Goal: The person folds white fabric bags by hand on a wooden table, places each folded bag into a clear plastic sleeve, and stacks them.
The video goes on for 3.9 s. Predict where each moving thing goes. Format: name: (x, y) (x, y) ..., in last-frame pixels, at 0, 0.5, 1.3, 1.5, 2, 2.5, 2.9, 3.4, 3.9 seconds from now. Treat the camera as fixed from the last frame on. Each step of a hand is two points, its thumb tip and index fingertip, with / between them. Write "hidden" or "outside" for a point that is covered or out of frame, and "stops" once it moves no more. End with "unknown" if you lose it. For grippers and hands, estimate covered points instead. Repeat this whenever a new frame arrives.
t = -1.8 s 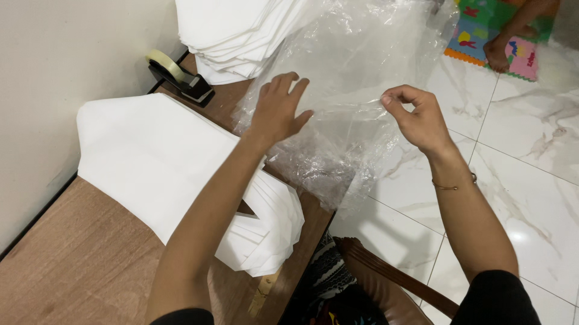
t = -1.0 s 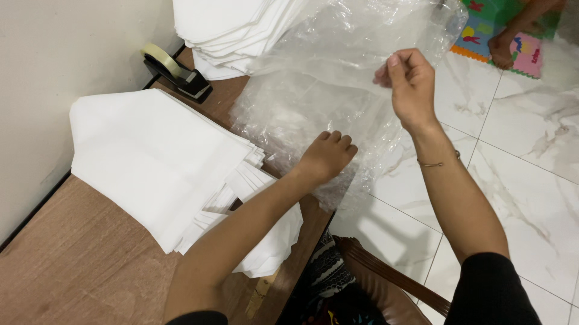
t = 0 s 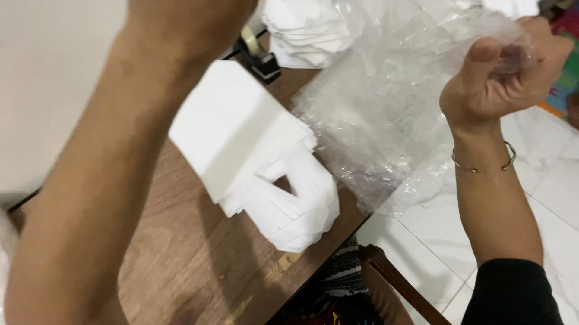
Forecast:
clear plastic sleeve: (398, 32) outside (94, 240) (99, 237) (121, 242) (111, 247) (125, 240) (125, 240) (120, 244)
right hand: (488, 44)/(503, 47) (82, 100)/(104, 96) (192, 218)/(194, 214) (198, 224)/(196, 219) (244, 256)/(240, 260) (238, 264)/(237, 255) (193, 317)/(179, 314) (221, 309)/(218, 307) (219, 306)/(216, 301)

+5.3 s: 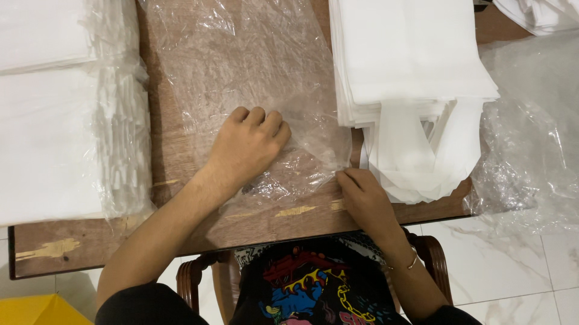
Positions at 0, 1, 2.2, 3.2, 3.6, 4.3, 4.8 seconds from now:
clear plastic sleeve: (253, 86) (258, 102) (258, 104) (259, 104) (258, 111) (256, 109) (255, 105)
left hand: (276, 131)/(277, 131) (315, 209)/(323, 191) (317, 214)/(324, 196) (323, 216)/(321, 194) (328, 211)/(327, 194) (317, 214)/(321, 207) (333, 192)/(334, 186)
right hand: (342, 180)/(336, 175) (340, 194)/(336, 193) (334, 186)/(338, 195) (342, 205)/(335, 200) (357, 205)/(359, 198) (350, 207)/(344, 207) (356, 196)/(351, 187)

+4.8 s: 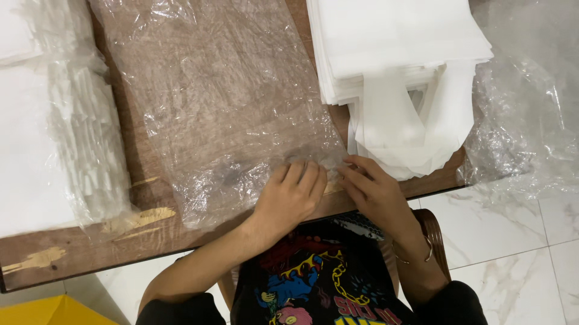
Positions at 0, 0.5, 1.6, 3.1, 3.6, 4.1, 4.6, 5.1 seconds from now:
clear plastic sleeve: (226, 90) (226, 87) (224, 86) (221, 94) (218, 90) (213, 90) stops
left hand: (318, 177)/(319, 170) (311, 169)/(309, 167) (316, 172)/(314, 170) (251, 182)/(254, 174) (242, 186)/(244, 174) (236, 191)/(240, 184) (231, 190)/(235, 186) (230, 191)/(234, 187)
right hand: (344, 179)/(337, 170) (339, 176)/(329, 159) (331, 165)/(332, 171) (277, 196)/(273, 173) (268, 178)/(264, 176) (253, 184)/(247, 179) stops

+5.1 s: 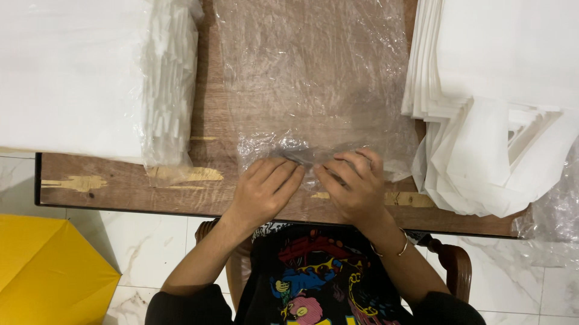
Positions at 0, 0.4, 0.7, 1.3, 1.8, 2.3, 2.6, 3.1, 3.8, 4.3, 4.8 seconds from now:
clear plastic sleeve: (317, 70) (316, 71) (319, 73) (321, 73) (320, 72) (312, 74) (311, 80) (303, 84) (312, 88) stops
left hand: (302, 174)/(303, 171) (303, 174)/(304, 169) (309, 176)/(312, 171) (314, 180)/(321, 174) (312, 182)/(318, 176) (263, 182)/(265, 174) (256, 180)/(259, 174) (251, 182)/(254, 175) (247, 181)/(246, 177) (246, 185)/(246, 182) (248, 190)/(249, 184)
right hand: (319, 170)/(317, 168) (317, 184)/(317, 176) (318, 187)/(318, 194) (321, 182)/(322, 188) (327, 176)/(323, 174) (325, 172)/(320, 170) (317, 183)/(317, 177) (267, 184)/(269, 181) (317, 199)/(314, 191) (311, 195)/(311, 188) (308, 195)/(320, 184)

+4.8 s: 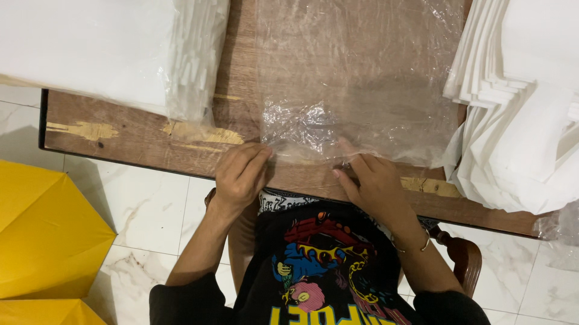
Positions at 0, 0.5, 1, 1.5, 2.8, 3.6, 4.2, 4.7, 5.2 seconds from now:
clear plastic sleeve: (359, 54) (358, 53) (358, 50) (360, 43) (357, 11) (365, 15) (369, 10) stops
small bunch of white fabric bags: (543, 45) (543, 45) (543, 45) (543, 45) (543, 45) (543, 45) (543, 45) outside outside
left hand: (271, 158)/(272, 152) (290, 168)/(285, 147) (288, 158)/(289, 153) (315, 151)/(316, 140) (329, 154)/(327, 164) (322, 152)/(319, 145) (527, 57)/(521, 21) (506, 58)/(500, 25) (523, 59)/(509, 26)
right hand: (332, 171)/(346, 161) (330, 176)/(344, 167) (329, 175)/(346, 169) (330, 167)/(335, 133) outside (276, 93)/(280, 49) outside outside outside

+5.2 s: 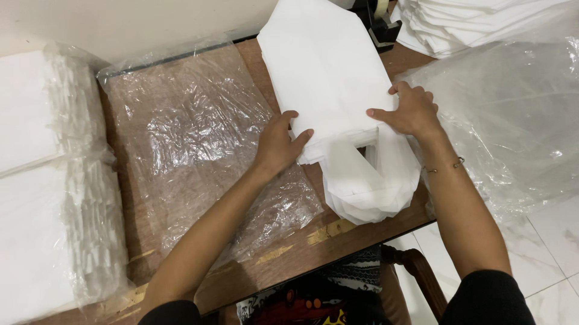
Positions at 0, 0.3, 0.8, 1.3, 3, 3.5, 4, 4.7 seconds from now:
clear plastic sleeve: (208, 149) (208, 149) (208, 149) (208, 149) (194, 136) (202, 139) (204, 151) (209, 168)
small bunch of white fabric bags: (327, 74) (330, 73) (335, 59) (340, 50) (332, 231) (329, 246) (324, 262) (215, 154)
left hand: (309, 131)/(294, 116) (311, 129)/(298, 117) (314, 111)/(296, 80) (321, 102)/(317, 79) (232, 211)/(231, 214) (235, 173)/(235, 171) (257, 209)/(259, 205) (263, 249)/(264, 243)
right hand: (372, 112)/(395, 93) (385, 95)/(398, 78) (419, 52)/(420, 44) (421, 69)/(441, 52) (398, 288)/(402, 286) unknown

